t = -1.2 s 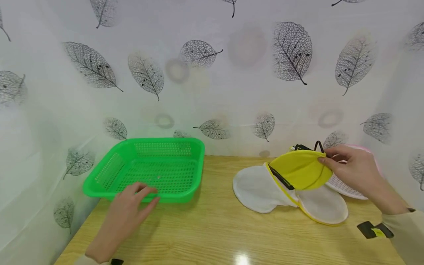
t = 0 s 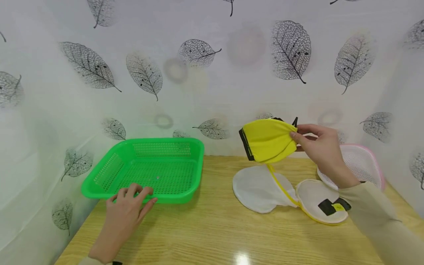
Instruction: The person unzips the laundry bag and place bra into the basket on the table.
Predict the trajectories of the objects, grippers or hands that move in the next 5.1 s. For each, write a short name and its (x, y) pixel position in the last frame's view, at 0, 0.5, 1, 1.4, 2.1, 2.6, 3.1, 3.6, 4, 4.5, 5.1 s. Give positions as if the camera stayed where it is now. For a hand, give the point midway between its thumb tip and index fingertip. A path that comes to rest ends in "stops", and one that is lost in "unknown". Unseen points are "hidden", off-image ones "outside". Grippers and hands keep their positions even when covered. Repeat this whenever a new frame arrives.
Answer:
yellow bra with black straps: (268, 141) (239, 141) (214, 145) (197, 154) (179, 174) (173, 179) (173, 180) (174, 179) (176, 179) stops
right hand: (293, 130) (260, 131) (233, 136) (215, 144) (190, 164) (182, 171) (182, 175) (185, 174) (195, 173) (249, 174) (299, 194)

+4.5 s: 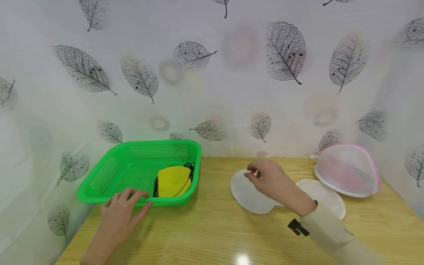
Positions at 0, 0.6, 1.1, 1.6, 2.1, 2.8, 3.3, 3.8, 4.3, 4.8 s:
white mesh laundry bag with yellow zipper: (267, 200) (281, 191) (252, 188) (240, 171) stops
white mesh laundry bag with pink zipper: (348, 171) (348, 171) (348, 171) (348, 171) (348, 171) (346, 171) (339, 182) (308, 199) (279, 203) (268, 211)
left hand: (150, 201) (150, 201) (150, 201) (150, 201) (149, 200) (150, 200) (150, 201) (149, 201) (163, 202) (198, 217)
right hand: (246, 175) (296, 194) (256, 202) (245, 183) (268, 164) (363, 154) (349, 175) (315, 186) (287, 192) (269, 188)

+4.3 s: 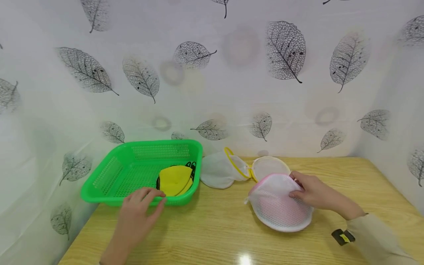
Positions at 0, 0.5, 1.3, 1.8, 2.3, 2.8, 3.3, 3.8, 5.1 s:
white mesh laundry bag with pink zipper: (280, 202) (269, 210) (269, 213) (243, 208) (240, 202) stops
left hand: (164, 201) (199, 215) (223, 227) (248, 217) (249, 204) (250, 205) (250, 208) stops
right hand: (289, 191) (270, 187) (263, 189) (242, 180) (264, 196) (264, 212) (267, 212) (269, 220) (272, 208)

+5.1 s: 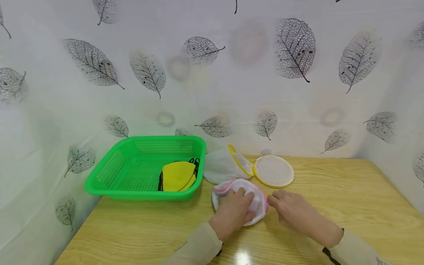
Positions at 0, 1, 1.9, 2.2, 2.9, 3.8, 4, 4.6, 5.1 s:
white mesh laundry bag with pink zipper: (240, 201) (237, 195) (238, 195) (238, 195) (238, 195) (238, 195) (239, 194) (243, 192) (247, 193)
left hand: (253, 208) (250, 216) (247, 220) (247, 221) (248, 221) (248, 223) (247, 223) (251, 214) (248, 216)
right hand: (276, 207) (259, 208) (261, 210) (261, 210) (261, 208) (263, 206) (265, 204) (260, 213) (258, 218)

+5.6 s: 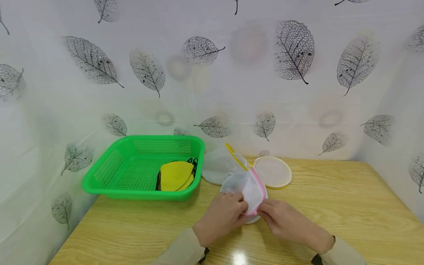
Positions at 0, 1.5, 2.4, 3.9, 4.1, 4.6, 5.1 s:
right hand: (257, 215) (256, 218) (259, 214) (267, 203) (267, 203) (262, 209) (262, 208)

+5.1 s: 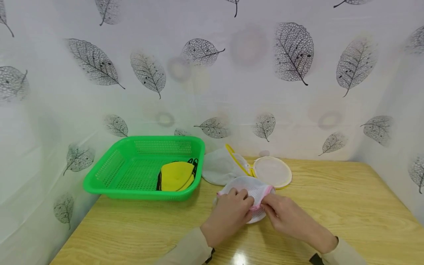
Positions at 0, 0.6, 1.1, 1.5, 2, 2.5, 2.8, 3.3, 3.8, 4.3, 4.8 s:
right hand: (261, 208) (263, 204) (264, 200) (264, 199) (268, 198) (268, 196) (268, 195) (269, 192) (271, 189) (272, 186) (273, 185)

